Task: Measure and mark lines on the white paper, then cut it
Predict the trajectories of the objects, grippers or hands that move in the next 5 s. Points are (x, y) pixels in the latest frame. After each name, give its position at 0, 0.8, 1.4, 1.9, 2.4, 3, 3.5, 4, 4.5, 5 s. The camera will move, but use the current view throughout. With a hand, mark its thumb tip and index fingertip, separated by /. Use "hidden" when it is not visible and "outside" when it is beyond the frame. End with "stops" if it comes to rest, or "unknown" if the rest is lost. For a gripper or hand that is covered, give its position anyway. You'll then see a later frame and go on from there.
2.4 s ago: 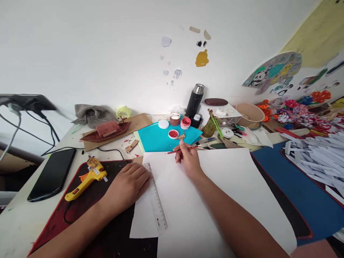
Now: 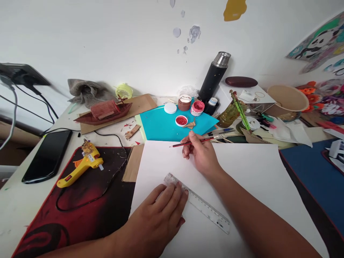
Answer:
clear plastic ruler: (196, 202) (191, 187) (188, 177) (187, 187) (187, 190) (187, 190) (184, 180) (183, 156) (185, 153) (187, 146)
red pencil: (191, 142) (193, 140) (199, 136) (198, 137) (198, 137) (199, 137) (200, 136) (206, 132) (212, 132) (218, 131)
left hand: (184, 217)/(188, 193) (183, 212)/(183, 184) (179, 199)/(180, 177) (180, 200)/(182, 180) (178, 200)/(182, 183) (178, 201)/(182, 184) (179, 192)/(179, 173) (182, 168)/(182, 154) (182, 171)/(180, 156) (180, 164)/(178, 148)
right hand: (191, 129)/(182, 143) (192, 127)/(186, 141) (200, 121)/(193, 137) (198, 123)/(192, 137) (197, 125)/(191, 138) (198, 125)/(191, 138) (200, 122)/(192, 136) (206, 118)/(199, 132) (211, 119)/(202, 133) (215, 118)/(207, 131)

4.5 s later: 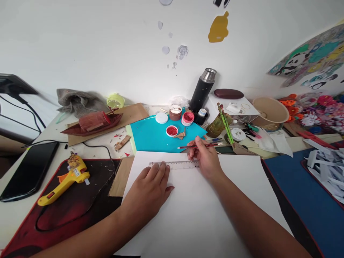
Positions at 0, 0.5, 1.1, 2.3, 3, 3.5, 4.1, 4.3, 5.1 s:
clear plastic ruler: (174, 165) (175, 159) (175, 156) stops
left hand: (170, 183)/(169, 167) (168, 176)/(168, 160) stops
right hand: (197, 134)/(189, 146) (201, 133)/(194, 144) (203, 133)/(196, 144) (199, 137)/(192, 147) stops

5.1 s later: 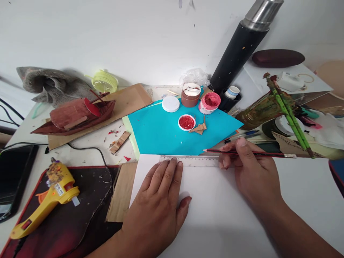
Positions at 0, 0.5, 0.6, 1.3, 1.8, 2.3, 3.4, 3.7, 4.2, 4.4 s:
red pencil: (248, 153) (247, 152) (247, 153) (247, 153) (246, 153) (247, 153) (246, 153) (240, 157) (239, 158) (242, 157)
right hand: (238, 137)/(222, 151) (238, 137)/(222, 152) (238, 138)/(221, 151) (236, 137)/(220, 151) (236, 138)/(220, 152) (236, 137)/(220, 152) (234, 138)/(219, 153) (227, 142)/(213, 158) (223, 143)/(212, 160) (226, 141)/(215, 159)

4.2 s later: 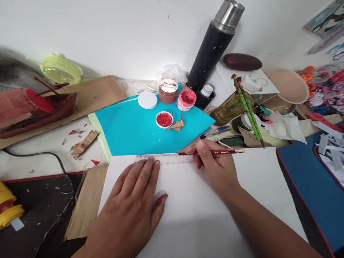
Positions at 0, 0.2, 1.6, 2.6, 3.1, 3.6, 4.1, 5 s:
red pencil: (210, 153) (212, 151) (214, 147) (218, 148) (216, 148) (216, 148) (217, 148) (213, 149)
right hand: (196, 139)/(187, 156) (198, 138)/(190, 155) (202, 134)/(193, 151) (205, 133)/(196, 153) (203, 134)/(194, 152) (203, 134)/(195, 153) (204, 134)/(195, 152) (200, 135)/(193, 153)

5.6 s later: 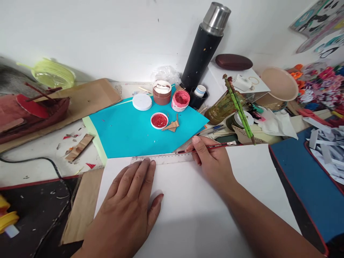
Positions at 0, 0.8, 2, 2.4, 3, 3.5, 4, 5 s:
left hand: (158, 192)/(155, 162) (158, 191)/(156, 164) (165, 191)/(157, 163) stops

